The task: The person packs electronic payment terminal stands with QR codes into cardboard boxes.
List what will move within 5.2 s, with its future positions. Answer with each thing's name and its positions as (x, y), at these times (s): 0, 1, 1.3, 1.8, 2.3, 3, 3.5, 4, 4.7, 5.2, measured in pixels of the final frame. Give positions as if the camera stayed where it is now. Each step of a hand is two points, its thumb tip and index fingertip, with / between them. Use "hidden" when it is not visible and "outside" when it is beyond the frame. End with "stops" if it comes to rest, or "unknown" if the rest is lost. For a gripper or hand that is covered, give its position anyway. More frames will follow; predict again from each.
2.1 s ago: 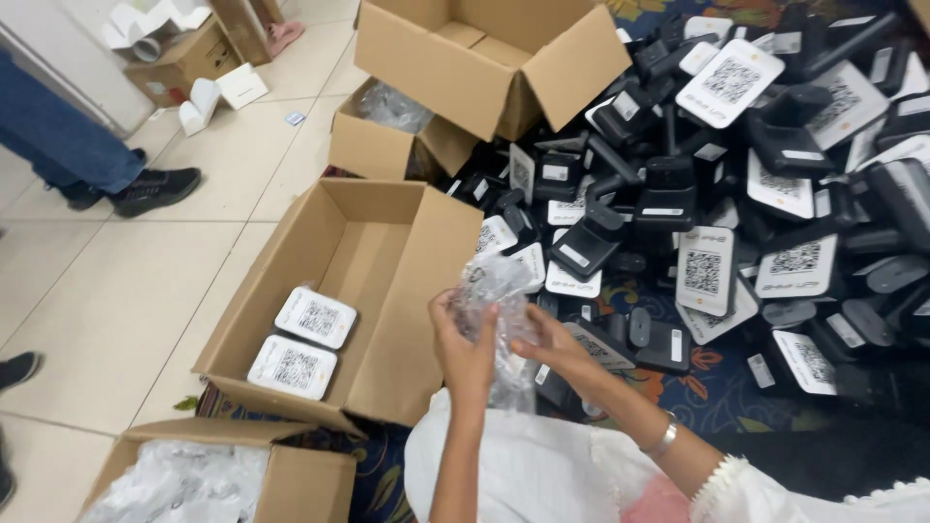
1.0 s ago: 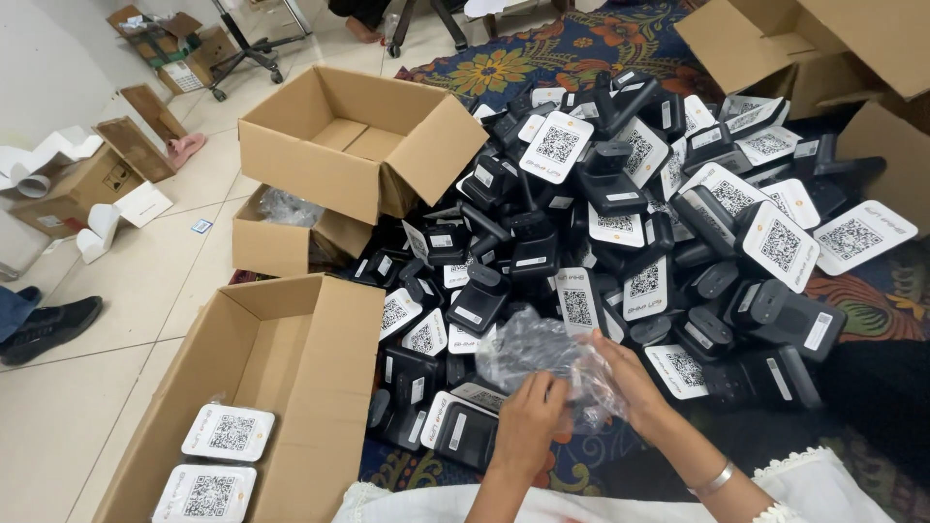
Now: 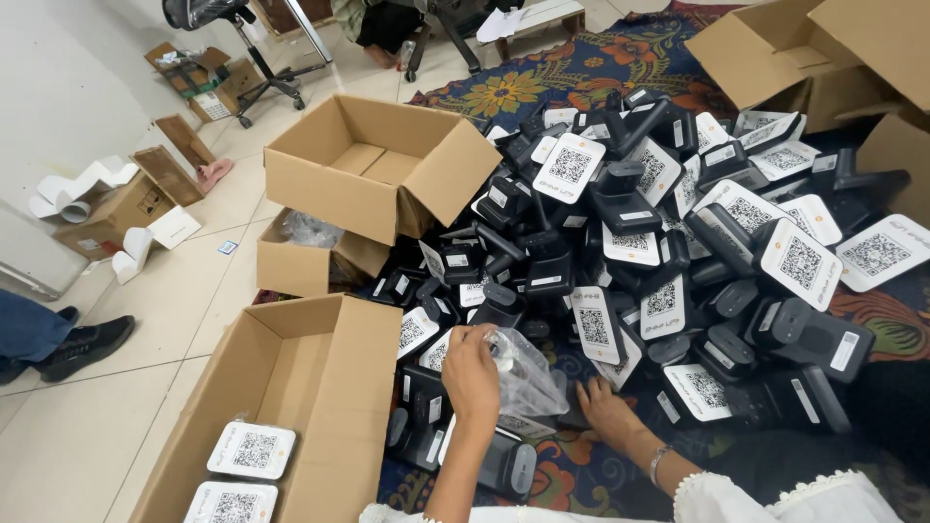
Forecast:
clear plastic bag: (523, 378) (542, 391) (547, 330) (524, 334) (555, 361) (600, 439) (610, 444) (606, 432) (603, 426) (604, 437)
black QR code payment stand: (575, 407) (618, 374) (587, 423) (610, 387) (566, 370) (600, 444) (610, 459) (606, 453) stops
left hand: (484, 338)/(489, 326) (566, 320)/(570, 311) (594, 337)/(599, 329) (570, 348)/(582, 331) (622, 411)/(636, 384) (608, 390)/(628, 373) (586, 394)/(600, 379) (572, 403)/(574, 382) (569, 396)/(578, 394) (573, 393)/(568, 388)
right hand: (583, 437)/(575, 378) (654, 373)/(641, 354) (614, 413)/(603, 389) (638, 379)/(630, 373) (611, 389)/(597, 389) (613, 403)/(630, 415) (614, 399)/(632, 404) (639, 378)/(632, 374) (624, 393)/(614, 388) (599, 403)/(599, 391)

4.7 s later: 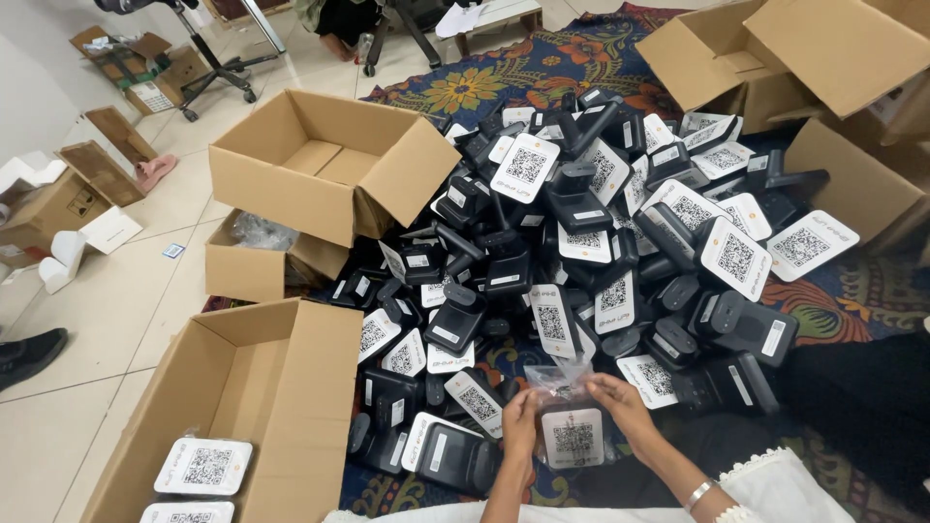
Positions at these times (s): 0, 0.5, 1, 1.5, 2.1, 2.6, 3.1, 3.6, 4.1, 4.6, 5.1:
clear plastic bag: (568, 418) (570, 430) (587, 441) (503, 379) (274, 391) (224, 469) (256, 520) outside outside stops
black QR code payment stand: (573, 437) (571, 444) (583, 444) (503, 379) (274, 393) (223, 470) (255, 521) outside outside stops
clear plastic bag: hidden hidden hidden hidden hidden hidden hidden hidden hidden outside (381, 401)
left hand: (535, 391)/(544, 389) (539, 389)/(534, 384) (588, 433)/(575, 398) (475, 385)/(473, 380) (279, 424)/(263, 409) (232, 493)/(199, 502) (218, 520)/(202, 499) (186, 508)/(163, 493) outside outside (311, 418)/(329, 415)
right hand: (587, 385)/(578, 381) (564, 396)/(564, 385) (581, 382)/(571, 401) (548, 365)/(577, 342) (293, 401)/(288, 362) (228, 452)/(237, 441) (256, 495)/(254, 496) (213, 491)/(205, 485) outside outside (417, 382)/(409, 364)

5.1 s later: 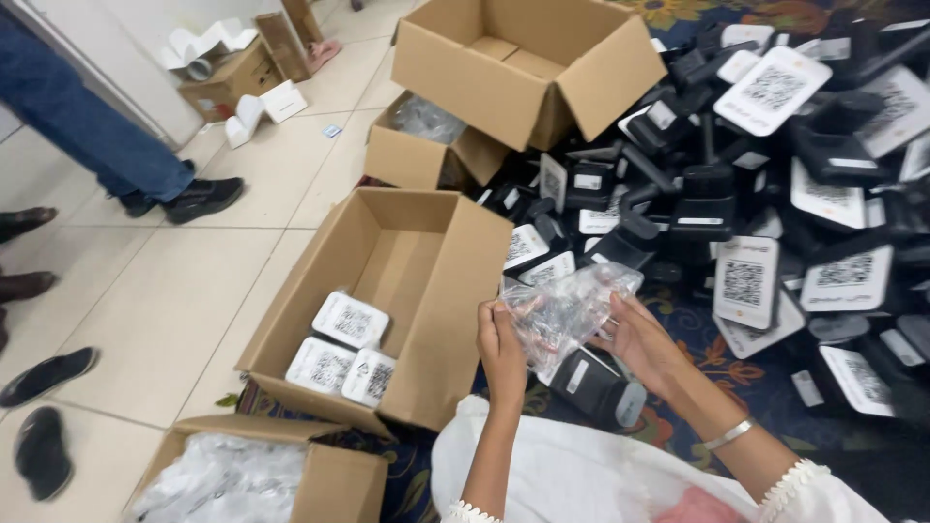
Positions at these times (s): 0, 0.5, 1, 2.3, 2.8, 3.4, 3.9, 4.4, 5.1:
clear plastic bag: (567, 312) (686, 333) (674, 314) (638, 312) (682, 330) (667, 295) (723, 332) (748, 375) (758, 341)
black QR code payment stand: (596, 386) (596, 386) (596, 386) (711, 397) (745, 312) (729, 320) (722, 335) (737, 390) (742, 344)
left hand: (499, 307)/(513, 311) (584, 335)/(583, 289) (650, 357)/(670, 338) (601, 298)/(638, 277) (663, 298)/(708, 256) (701, 327)/(751, 285) (780, 403)/(823, 355) (758, 352)/(785, 304) (693, 324)/(696, 322)
right hand: (611, 304)/(597, 285) (744, 276)/(744, 297) (696, 256)/(698, 275) (761, 393)/(764, 374) (809, 341)/(786, 285) (773, 338)/(770, 315) (807, 350)/(753, 340) (757, 356)/(744, 318) (812, 334)/(809, 318)

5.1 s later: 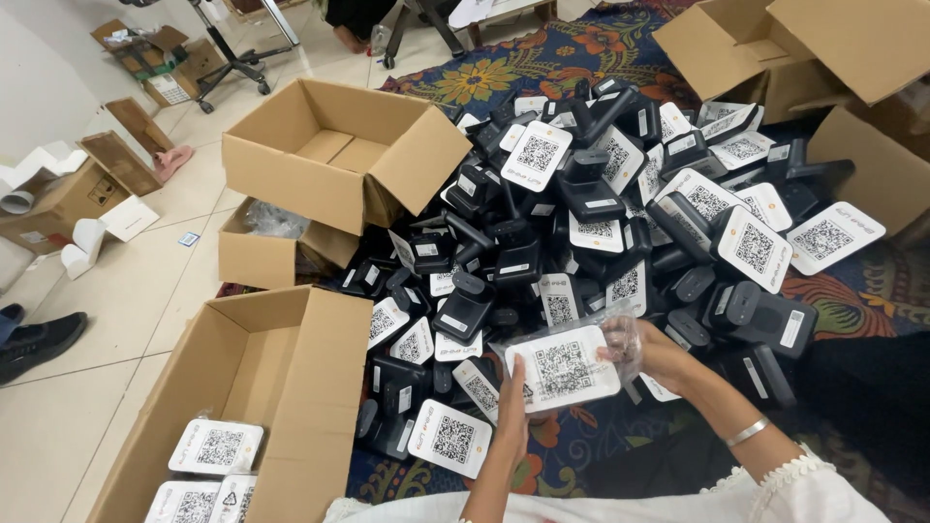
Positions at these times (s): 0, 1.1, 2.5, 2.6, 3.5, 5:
clear plastic bag: (570, 363) (558, 415) (544, 412) (543, 412) (535, 374) (249, 431)
black QR code payment stand: (562, 368) (554, 428) (545, 424) (544, 422) (536, 374) (257, 437)
left hand: (515, 364)/(528, 358) (519, 378)/(523, 376) (535, 374)/(524, 374) (526, 371)/(527, 361) (508, 369)/(506, 367) (242, 443)/(235, 449)
right hand: (600, 348)/(601, 334) (600, 392)/(580, 385) (542, 372)/(536, 359) (540, 377)/(535, 368) (585, 344)/(590, 339) (250, 409)/(236, 398)

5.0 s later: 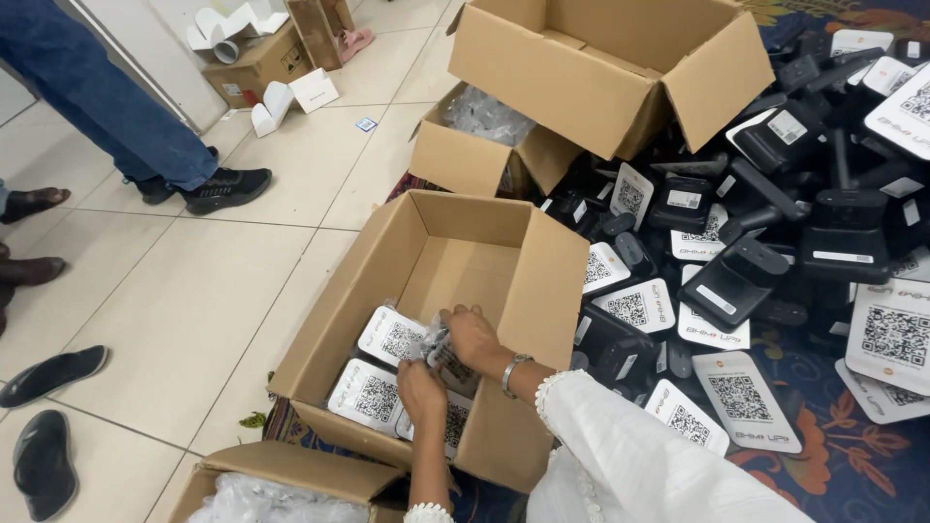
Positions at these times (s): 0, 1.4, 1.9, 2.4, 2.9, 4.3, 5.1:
clear plastic bag: hidden hidden outside (683, 435) (820, 391) (899, 416) (859, 354)
left hand: (434, 367)/(425, 369) outside outside (646, 386)/(634, 391) (721, 349)/(720, 364) (881, 340)/(863, 347) outside/(906, 352)
right hand: (457, 337)/(444, 320) outside outside/(359, 519) (694, 425)/(684, 422) outside outside (884, 428)/(908, 322)

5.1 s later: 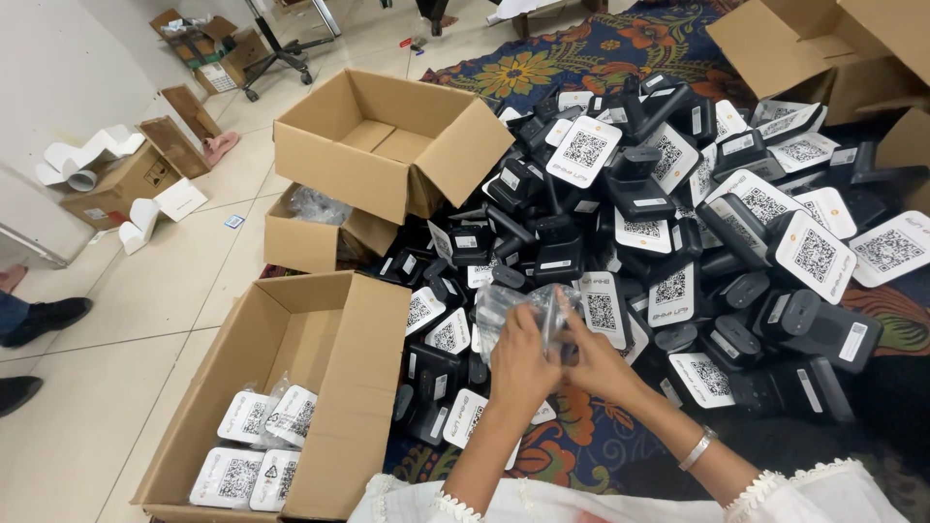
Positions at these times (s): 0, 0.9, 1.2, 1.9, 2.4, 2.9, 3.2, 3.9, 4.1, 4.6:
clear plastic bag: (523, 320) (471, 341) (488, 329) (534, 322) (573, 358) (584, 399) (580, 381) (578, 405) (574, 397) (567, 379)
black QR code payment stand: (539, 410) (535, 405) (592, 358) (571, 351) (570, 360) (577, 406) (571, 379) (570, 410) stops
left hand: (560, 341)/(534, 311) (449, 378)/(456, 325) (474, 354)/(494, 319) (516, 355)/(540, 305) (624, 393)/(638, 348) (561, 364)/(556, 345) (546, 408)/(539, 422) (538, 377)/(576, 333) (541, 363)/(563, 348) (524, 350)/(517, 347)
right hand: (556, 366)/(556, 289) (538, 388)/(546, 364) (630, 368)/(618, 364) (591, 371)/(588, 353) (606, 372)/(602, 357) (588, 391)/(595, 369) (594, 371)/(597, 364) (586, 360)/(588, 367) (605, 396)/(599, 379) (609, 336)/(602, 330)

